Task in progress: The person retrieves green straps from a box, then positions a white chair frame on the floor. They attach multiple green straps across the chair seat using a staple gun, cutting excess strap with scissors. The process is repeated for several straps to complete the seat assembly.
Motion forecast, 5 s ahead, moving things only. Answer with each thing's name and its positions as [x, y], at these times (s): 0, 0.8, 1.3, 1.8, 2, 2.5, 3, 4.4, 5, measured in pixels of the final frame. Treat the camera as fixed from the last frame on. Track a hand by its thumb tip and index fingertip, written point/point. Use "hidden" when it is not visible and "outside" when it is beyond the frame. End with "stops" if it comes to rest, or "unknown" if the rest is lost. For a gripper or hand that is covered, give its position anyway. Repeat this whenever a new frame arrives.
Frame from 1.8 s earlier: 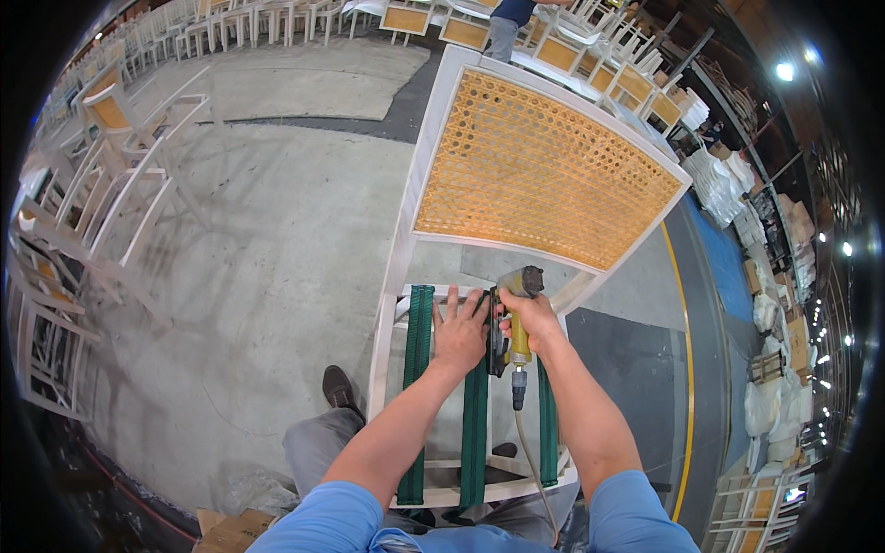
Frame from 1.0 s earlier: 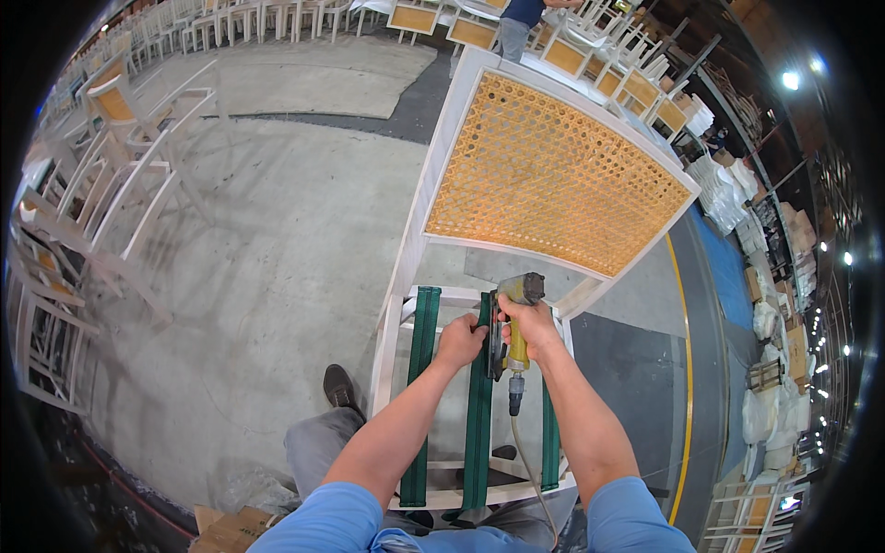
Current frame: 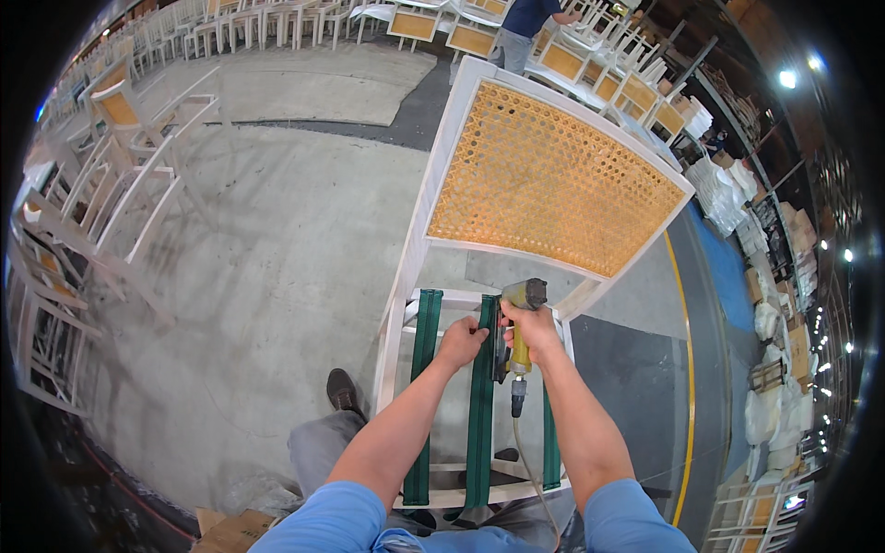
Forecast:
yellow pneumatic staple gun: [519, 322] [646, 516] outside [741, 552] [748, 544] [599, 533] [592, 539] stops
long green webbing strap: [480, 415] [480, 455] [443, 475] [442, 458] [438, 456] [442, 460] [455, 466] [467, 458] [459, 452]
left hand: [486, 329]/[479, 332] [478, 463]/[484, 467] [452, 491]/[451, 491] [443, 477]/[444, 482] [443, 473]/[443, 481] [435, 484]/[435, 488] [459, 484]/[463, 489] [483, 491]/[451, 479] [480, 494]/[449, 478]
right hand: [501, 301]/[503, 311] [633, 501]/[631, 500] outside unknown

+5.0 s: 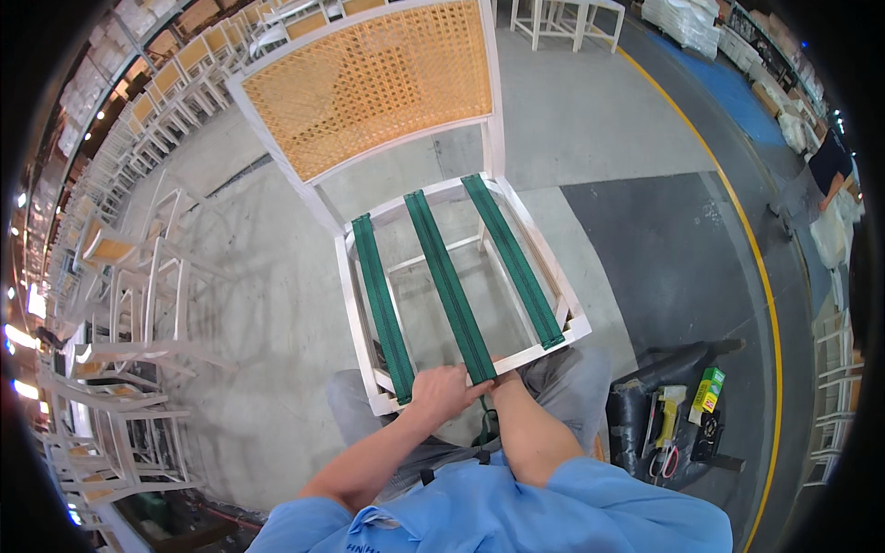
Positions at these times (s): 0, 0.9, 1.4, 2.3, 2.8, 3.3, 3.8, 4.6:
yellow pneumatic staple gun: [666, 415] [666, 415] [666, 415] [666, 418] [632, 400] [536, 392] [528, 396] [562, 399]
long green webbing strap: [474, 353] [472, 387] [471, 383] [458, 347] [491, 348] [505, 344] [505, 341] [495, 348]
left hand: [492, 386]/[461, 379] [486, 370]/[484, 376] [488, 356]/[487, 357] [479, 337]/[475, 343] [497, 328]/[499, 332] [511, 329]/[516, 328] [511, 329]/[516, 329] [485, 339]/[483, 343]
right hand: [481, 339]/[470, 343] [474, 354]/[477, 365] [466, 324]/[462, 339] [656, 421]/[672, 413] [614, 413]/[626, 381] [517, 400]/[526, 397] [508, 406]/[520, 402] [541, 410]/[561, 356]

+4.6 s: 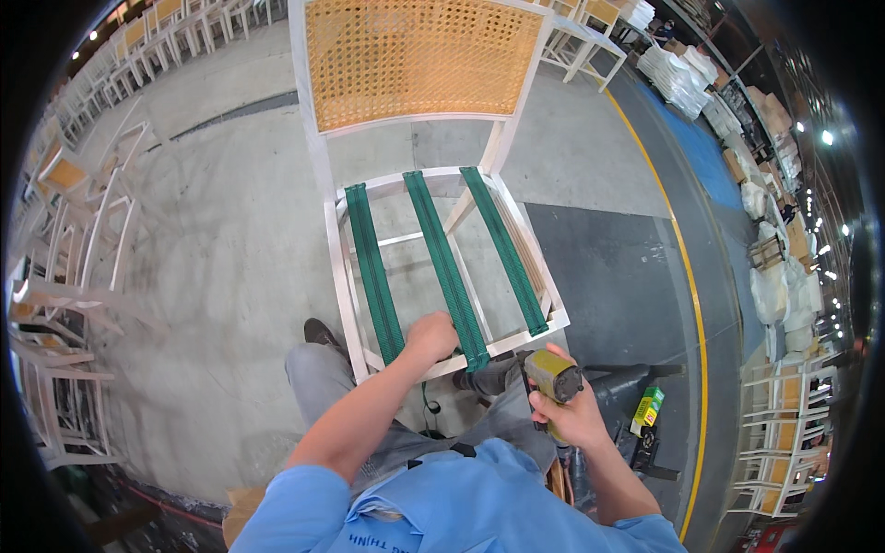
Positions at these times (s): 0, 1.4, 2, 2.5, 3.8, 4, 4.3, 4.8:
yellow pneumatic staple gun: [553, 387] [522, 375] [512, 387] [654, 409] [626, 427] stops
red-handled scissors: [611, 464] [611, 464] [611, 464] [611, 464] [609, 425] [561, 376] [537, 354] [517, 356]
long green webbing strap: [470, 339] [461, 343] [457, 347] [469, 354] [461, 361] [457, 360] [458, 370] [455, 373]
left hand: [462, 329]/[458, 333] [456, 317]/[461, 330] [454, 323]/[461, 335] [472, 371]/[462, 358] [464, 333]/[474, 339] [464, 323]/[472, 333] [468, 333]/[474, 346] [468, 337]/[471, 346]
right hand: [533, 396]/[550, 349] [499, 385]/[508, 345] [495, 395]/[504, 358] [637, 395]/[634, 398] [591, 436]/[609, 413] [551, 394]/[560, 363] [530, 366]/[524, 341] [506, 362]/[502, 347]

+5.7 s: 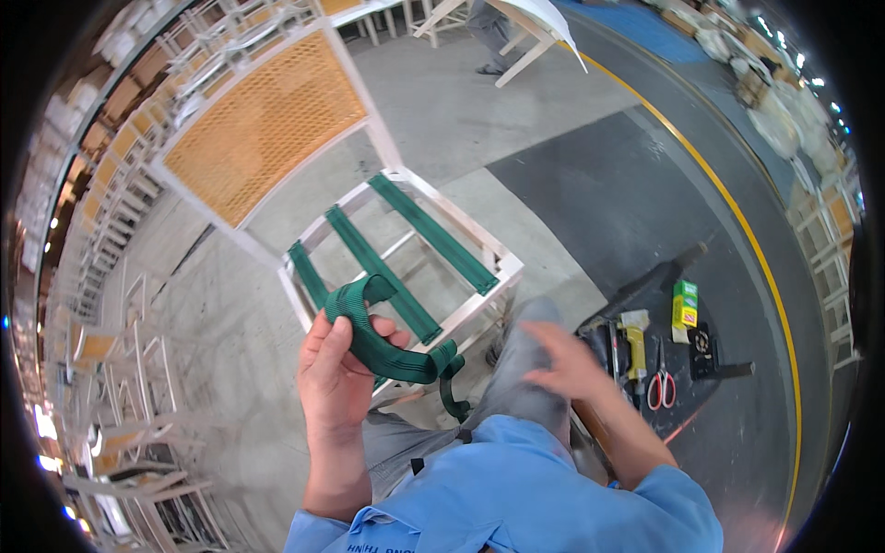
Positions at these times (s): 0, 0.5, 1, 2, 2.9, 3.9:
long green webbing strap: [376, 348] [317, 360] [411, 374] [392, 370] [399, 348] [395, 358]
left hand: [339, 320]/[362, 301] [233, 321]/[207, 298] [409, 376]/[431, 374] [360, 356]/[381, 339] [394, 343]/[401, 337] [387, 342]/[378, 335]
right hand: [534, 374]/[533, 328] [406, 408]/[402, 410] [440, 416]/[431, 421] [412, 383]/[399, 370] [400, 320]/[397, 320] [396, 328]/[387, 321]

